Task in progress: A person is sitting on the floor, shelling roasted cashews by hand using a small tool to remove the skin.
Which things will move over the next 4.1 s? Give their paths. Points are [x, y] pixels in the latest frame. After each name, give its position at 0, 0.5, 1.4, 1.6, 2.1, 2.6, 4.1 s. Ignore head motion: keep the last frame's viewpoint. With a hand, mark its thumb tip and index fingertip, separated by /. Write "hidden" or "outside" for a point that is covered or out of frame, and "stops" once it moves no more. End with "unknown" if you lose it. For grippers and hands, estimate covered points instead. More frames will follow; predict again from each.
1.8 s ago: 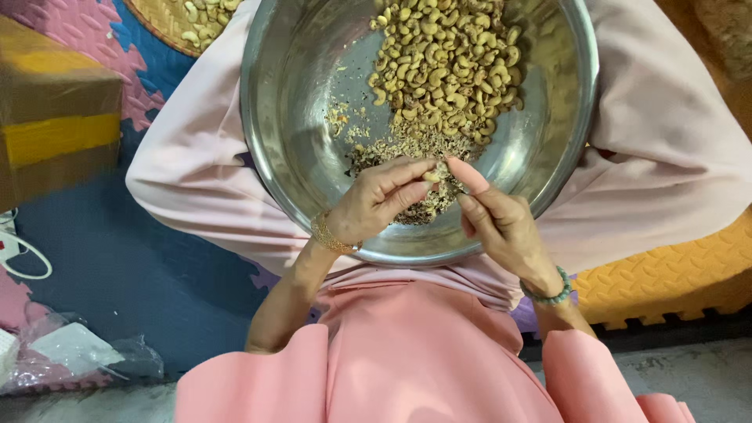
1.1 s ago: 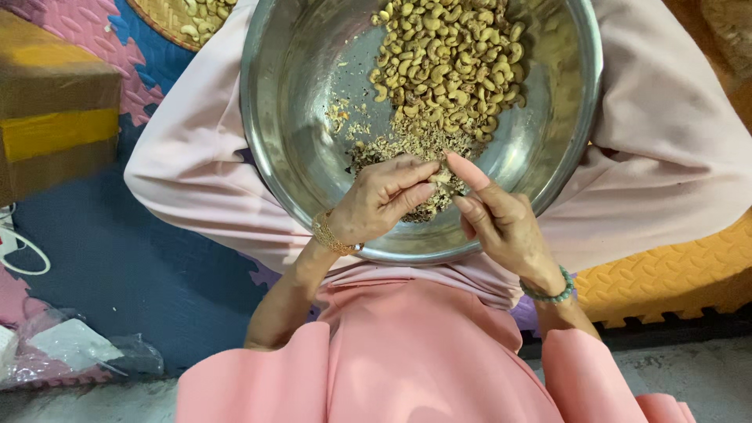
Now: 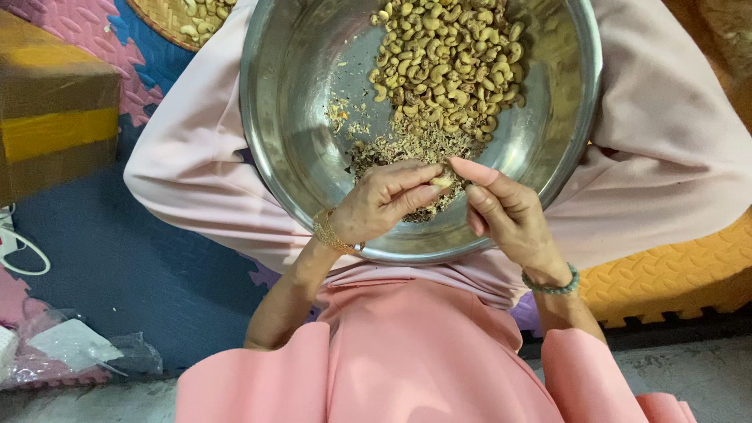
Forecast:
cashew nut: [441, 181] [437, 178] [439, 174] [436, 170] [436, 176] [435, 174] [426, 163]
left hand: [434, 186]/[453, 160] [430, 186]/[448, 159] [433, 184]/[450, 160] [431, 181]/[446, 155] [430, 180]/[444, 148] [429, 178]/[443, 153] [419, 168]/[429, 147]
right hand: [473, 191]/[455, 161] [465, 196]/[453, 160] [474, 190]/[460, 155] [463, 196]/[454, 154] stops

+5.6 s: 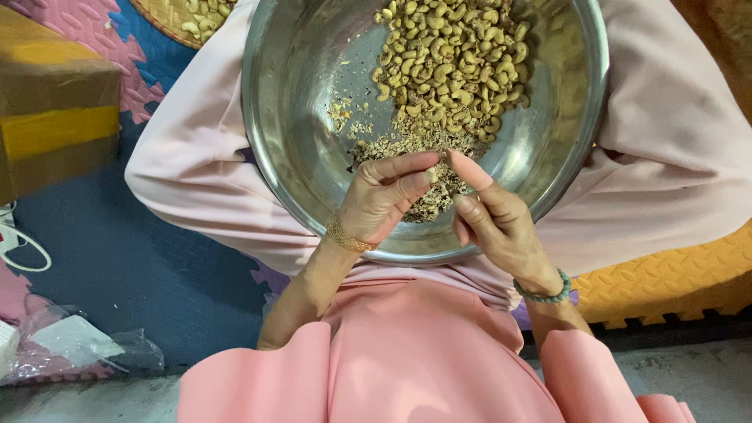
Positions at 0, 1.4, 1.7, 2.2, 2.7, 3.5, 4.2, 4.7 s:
small metal peeling knife: [455, 184] [453, 188] [454, 193] [451, 192] [457, 183] [453, 203] [451, 204] [455, 196]
left hand: [427, 178]/[430, 153] [425, 185]/[427, 160] [426, 189]/[428, 164] [427, 187]/[429, 163] [421, 171]/[429, 156] [428, 173]/[441, 163] stops
right hand: [462, 201]/[455, 153] [458, 204]/[449, 157] [463, 209]/[452, 159] [454, 206]/[448, 163] [470, 195]/[449, 165] [466, 218]/[451, 188] [465, 216]/[451, 192] [460, 204]/[449, 179]

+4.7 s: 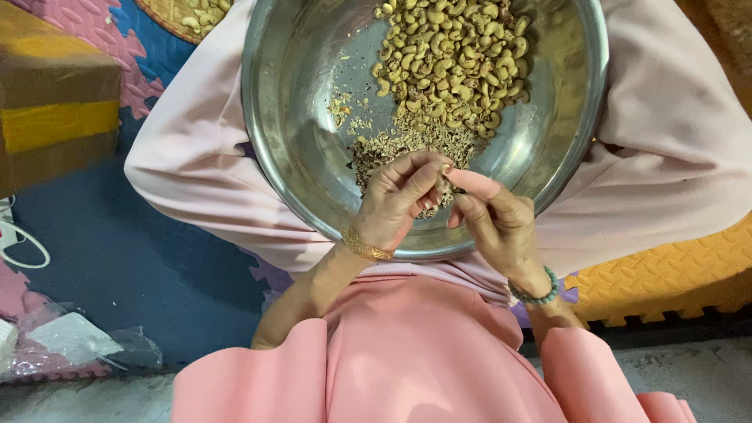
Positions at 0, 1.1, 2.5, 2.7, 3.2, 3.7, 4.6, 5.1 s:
cashew nut: [444, 170] [444, 172] [441, 174] [440, 172] [436, 172] [442, 165] [456, 160] [457, 169]
small metal peeling knife: [455, 189] [455, 197] [455, 192] [455, 192] [449, 187] [477, 179] [467, 179] [466, 187]
left hand: [434, 167]/[444, 159] [438, 170]/[447, 165] [432, 165]/[443, 162] [430, 165]/[444, 160] [428, 163]/[438, 160] [434, 156]/[448, 150] [445, 169]/[452, 145] [443, 181]/[443, 165]
right hand: [460, 197]/[449, 172] [460, 209]/[450, 172] [464, 207]/[451, 171] [460, 205]/[447, 171] [451, 197]/[441, 163] [487, 189]/[476, 153] [471, 190]/[477, 146] [475, 196]/[478, 147]

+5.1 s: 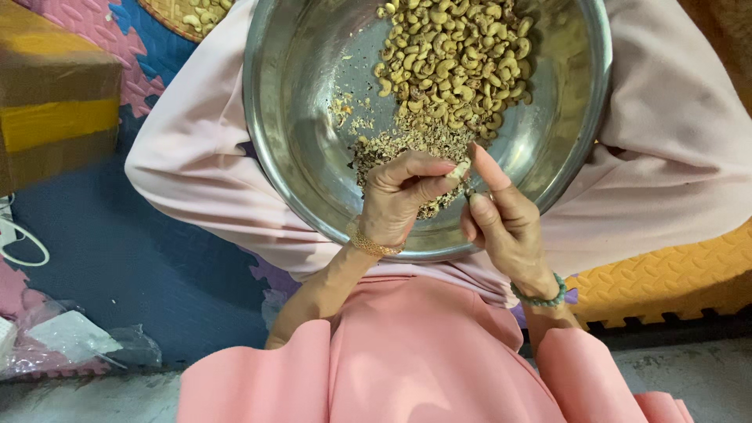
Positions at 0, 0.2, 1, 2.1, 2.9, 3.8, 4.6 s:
cashew nut: [459, 170] [456, 170] [451, 178] [451, 174] [452, 170] [448, 169] [442, 159]
left hand: [445, 182]/[445, 166] [448, 183]/[445, 168] [445, 183]/[443, 172] [437, 186]/[435, 171] [443, 175]/[440, 164] [441, 173]/[439, 160] [434, 170]/[442, 141]
right hand: [477, 197]/[480, 148] [471, 199]/[477, 150] [469, 193]/[466, 154] [473, 189]/[467, 153] [468, 196]/[468, 153] [471, 191]/[469, 151] [481, 200]/[466, 166]

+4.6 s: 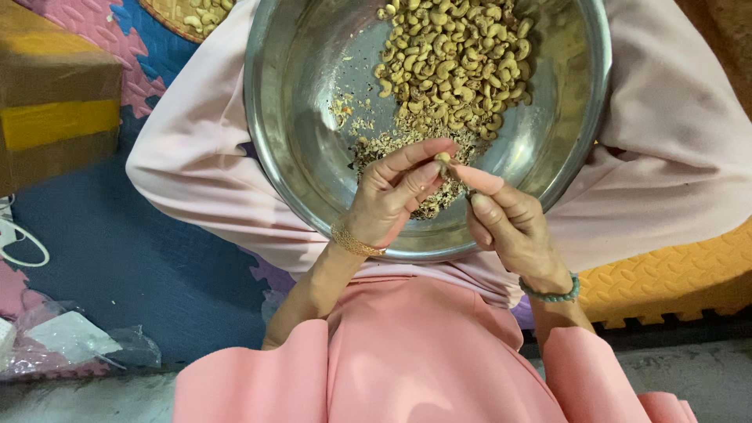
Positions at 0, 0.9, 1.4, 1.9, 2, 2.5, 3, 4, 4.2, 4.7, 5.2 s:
left hand: [434, 171]/[443, 142] [430, 169]/[436, 141] [426, 170]/[429, 147] [437, 182]/[436, 156] [437, 181]/[437, 156] [436, 184]/[432, 157] [437, 190]/[432, 165] [437, 186]/[430, 167] [437, 188]/[431, 171] [435, 178]/[429, 157] [430, 183]/[423, 159]
right hand: [481, 201]/[466, 167] [472, 193]/[461, 154] [465, 195]/[464, 153] [471, 194]/[467, 154] [469, 196]/[465, 155] [464, 199]/[460, 150] [464, 200]/[460, 159] [463, 199]/[456, 156] [461, 202]/[454, 160] [468, 193]/[459, 151] [453, 204]/[454, 150]

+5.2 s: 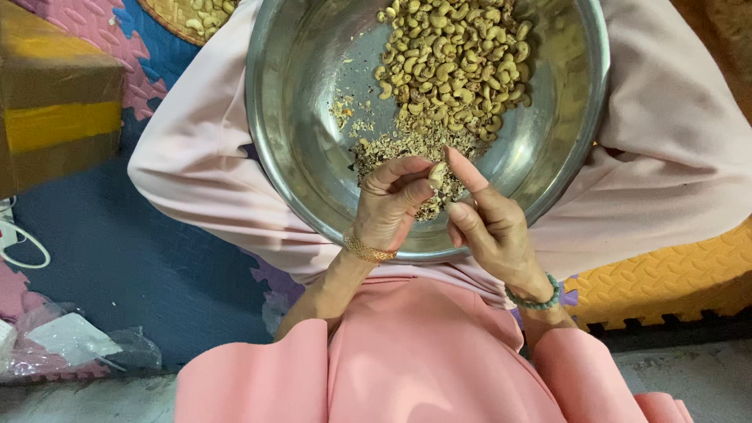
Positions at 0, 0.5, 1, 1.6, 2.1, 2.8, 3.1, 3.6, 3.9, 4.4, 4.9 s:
small metal peeling knife: [451, 192] [453, 189] [451, 192] [456, 180] [454, 182] [464, 175] [461, 180] [448, 186] stops
left hand: [430, 185]/[424, 161] [430, 186]/[426, 162] [433, 189]/[429, 167] [434, 178]/[437, 157] [428, 175]/[436, 156] [429, 180]/[442, 163] [430, 170]/[445, 150] [423, 157]/[440, 149] [427, 162]/[439, 143] [428, 165]/[430, 151] [431, 163]/[431, 152]
right hand: [453, 205]/[454, 152] [457, 201]/[453, 154] [452, 203]/[447, 159] [462, 191]/[456, 153] [462, 192]/[455, 153] [477, 183]/[461, 160] [466, 194]/[457, 159] [463, 202]/[449, 173] [462, 201]/[450, 168] stops

